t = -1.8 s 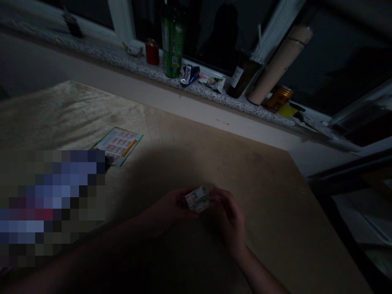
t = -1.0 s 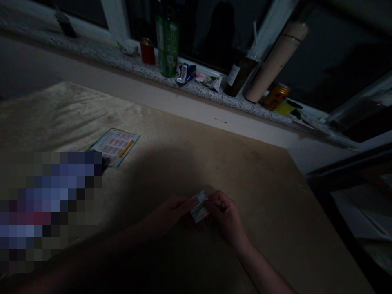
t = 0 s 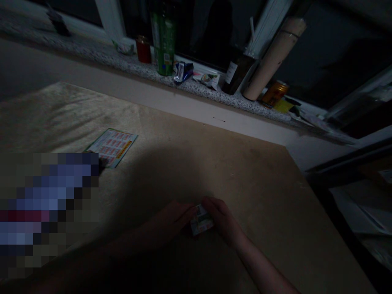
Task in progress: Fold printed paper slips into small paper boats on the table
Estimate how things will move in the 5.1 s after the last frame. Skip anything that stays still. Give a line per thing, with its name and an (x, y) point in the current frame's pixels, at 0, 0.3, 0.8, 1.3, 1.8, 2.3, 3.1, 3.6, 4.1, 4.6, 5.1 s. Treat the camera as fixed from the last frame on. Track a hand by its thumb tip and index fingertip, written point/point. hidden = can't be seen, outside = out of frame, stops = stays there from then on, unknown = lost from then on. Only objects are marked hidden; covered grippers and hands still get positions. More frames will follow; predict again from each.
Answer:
small folded printed paper slip: (201, 220) (199, 215) (198, 214) (198, 215) (198, 212) (201, 204) (194, 200) (195, 196) (195, 194) (193, 197) (195, 197)
left hand: (201, 209)/(197, 226) (205, 222)/(200, 230) (205, 220)/(200, 231) (206, 219)/(200, 232) (197, 203)/(195, 222) (193, 199)/(191, 220) (193, 198)/(188, 212) (198, 206)/(197, 209) (197, 205)/(192, 217) (192, 191)/(191, 204) (190, 197)/(193, 191)
right hand: (202, 200)/(203, 214) (202, 199)/(204, 214) (200, 199)/(202, 213) (201, 201)/(198, 219) (199, 204)/(198, 223) (193, 211)/(194, 227) (201, 198)/(198, 223) (207, 194)/(200, 209) (206, 192)/(202, 208) (202, 195)/(201, 195) (196, 208)/(196, 194)

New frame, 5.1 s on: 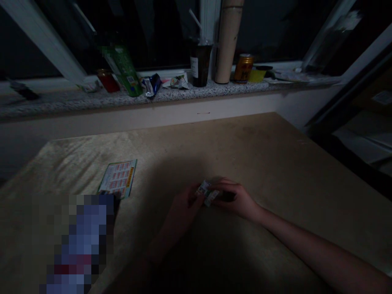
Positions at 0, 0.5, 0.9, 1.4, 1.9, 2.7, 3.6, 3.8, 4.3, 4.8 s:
left hand: (203, 195)/(204, 189) (203, 204)/(208, 193) (204, 199)/(208, 195) (203, 192)/(203, 190) (200, 188)/(201, 189) (212, 215)/(205, 194) (215, 218)/(206, 193) (216, 220)/(206, 194) (217, 221)/(206, 193) (223, 216)/(209, 191)
right hand: (211, 203)/(206, 191) (213, 201)/(207, 193) (215, 200)/(212, 194) (213, 191)/(216, 187) (208, 190)/(211, 190) (211, 191)/(211, 191) (209, 189)/(210, 190) (210, 189)/(210, 191) (208, 188)/(209, 186) (218, 202)/(211, 192)

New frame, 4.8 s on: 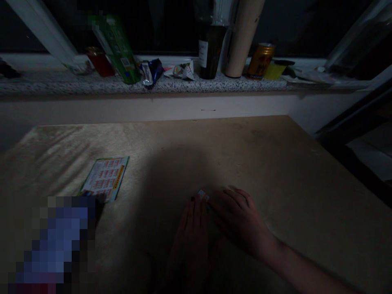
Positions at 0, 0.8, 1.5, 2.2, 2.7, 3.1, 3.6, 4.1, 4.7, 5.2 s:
small folded printed paper slip: (203, 196) (201, 196) (201, 196) (199, 202) (198, 203) (198, 204) (201, 203) (202, 203) (205, 202) (205, 200)
left hand: (221, 233)/(207, 202) (218, 236)/(205, 203) (216, 238)/(202, 205) (204, 226)/(194, 200) (201, 231)/(192, 205) (200, 231)/(192, 205) (199, 230)/(191, 203) (202, 232)/(191, 204) (210, 231)/(201, 201) (211, 230)/(203, 199)
right hand: (217, 217)/(209, 203) (212, 226)/(203, 201) (213, 222)/(201, 201) (210, 225)/(200, 202) (210, 222)/(198, 199) (210, 221)/(198, 200) (216, 210)/(206, 199) (215, 212)/(209, 201) (218, 208)/(210, 200) (217, 209)/(210, 200)

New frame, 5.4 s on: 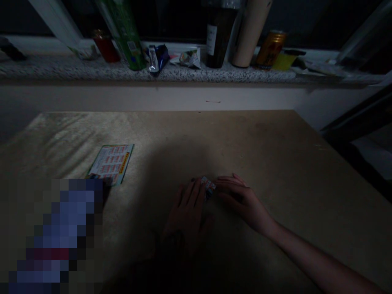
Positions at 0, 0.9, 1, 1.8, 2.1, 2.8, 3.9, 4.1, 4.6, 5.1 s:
small folded printed paper slip: (208, 187) (203, 187) (203, 189) (206, 196) (207, 197) (208, 196) (208, 190) stops
left hand: (212, 212)/(207, 185) (205, 199)/(204, 176) (205, 200)/(209, 181) (186, 199)/(203, 195) (200, 208)/(204, 194) (206, 207)/(203, 195) (204, 195)/(205, 193) (204, 195)/(204, 193) (208, 193)/(206, 191) (208, 191)/(205, 192)
right hand: (219, 195)/(212, 187) (215, 209)/(206, 186) (215, 209)/(205, 189) (213, 206)/(207, 194) (213, 208)/(212, 197) (213, 207)/(217, 201) (215, 192)/(220, 195) (214, 191)/(222, 196) (213, 191)/(220, 197) (215, 189)/(218, 191)

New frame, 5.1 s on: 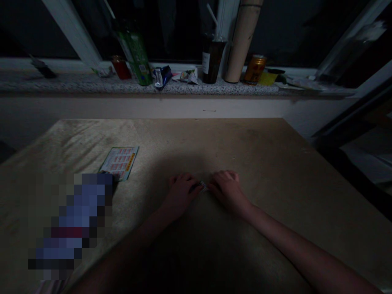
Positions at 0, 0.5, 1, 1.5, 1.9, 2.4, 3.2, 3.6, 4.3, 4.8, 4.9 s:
small folded printed paper slip: (203, 186) (200, 184) (202, 187) (202, 184) (201, 184) (202, 184) (204, 186) (204, 187) (197, 187) stops
left hand: (202, 186)/(200, 188) (200, 185)/(198, 179) (214, 223)/(205, 193) (214, 222)/(205, 189) (214, 223)/(205, 189) (218, 225)/(203, 190) (217, 225)/(206, 189) (213, 225)/(204, 189) (202, 217)/(193, 190) (197, 215)/(193, 192) (196, 215)/(193, 192)
right hand: (209, 185)/(212, 187) (208, 186)/(207, 188) (208, 187)/(207, 188) (208, 187)/(206, 189) (207, 188)/(207, 189) (206, 188)/(207, 188) (211, 189)/(210, 162) (213, 189)/(208, 165) (203, 201)/(197, 181) (202, 205)/(196, 185) (202, 211)/(196, 188)

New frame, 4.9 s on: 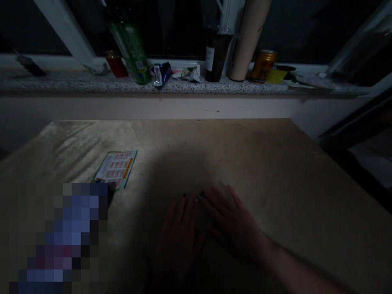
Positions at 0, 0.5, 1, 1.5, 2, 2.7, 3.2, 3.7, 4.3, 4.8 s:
small folded printed paper slip: (199, 197) (203, 194) (207, 194) (208, 195) (211, 196) (211, 194) (201, 194) (206, 200) (206, 199) (198, 201)
left hand: (201, 228)/(196, 202) (203, 227)/(201, 200) (209, 230)/(206, 201) (212, 230)/(210, 201) (209, 213)/(211, 195) (204, 209)/(210, 192) (199, 201)/(204, 196) (204, 202)/(210, 215) (204, 203)/(211, 218) (201, 204)/(206, 195)
right hand: (207, 225)/(200, 199) (210, 230)/(203, 201) (213, 219)/(208, 201) (219, 211)/(211, 202) (220, 205)/(213, 195) (215, 193)/(211, 195) (208, 189)/(208, 189) (208, 190)/(209, 199) (205, 194)/(210, 200) (205, 196)/(201, 197)

